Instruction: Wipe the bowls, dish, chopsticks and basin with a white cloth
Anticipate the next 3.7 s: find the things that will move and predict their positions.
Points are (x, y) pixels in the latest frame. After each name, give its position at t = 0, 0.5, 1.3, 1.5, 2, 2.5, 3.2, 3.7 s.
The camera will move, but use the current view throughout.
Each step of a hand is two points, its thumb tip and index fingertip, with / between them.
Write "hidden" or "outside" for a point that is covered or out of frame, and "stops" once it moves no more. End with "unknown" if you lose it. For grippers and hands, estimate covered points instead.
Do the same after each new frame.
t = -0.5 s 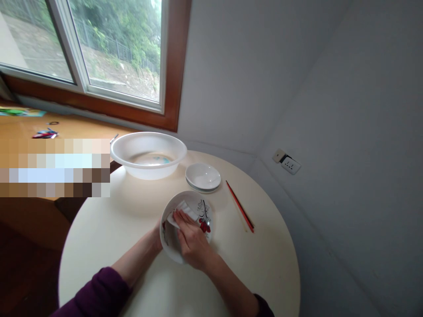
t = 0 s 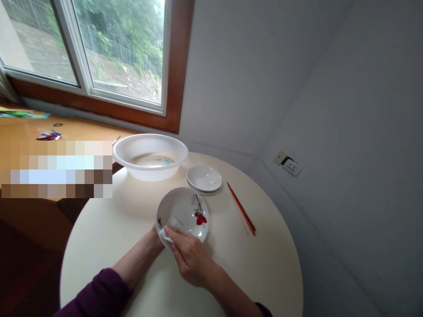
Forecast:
white cloth: (170, 230) (182, 229) (189, 223) (191, 222) (188, 225) (186, 226) (189, 222) (190, 223)
right hand: (173, 247)/(163, 229) (175, 250)/(167, 234) (185, 236)/(180, 230) (188, 235)/(181, 229) stops

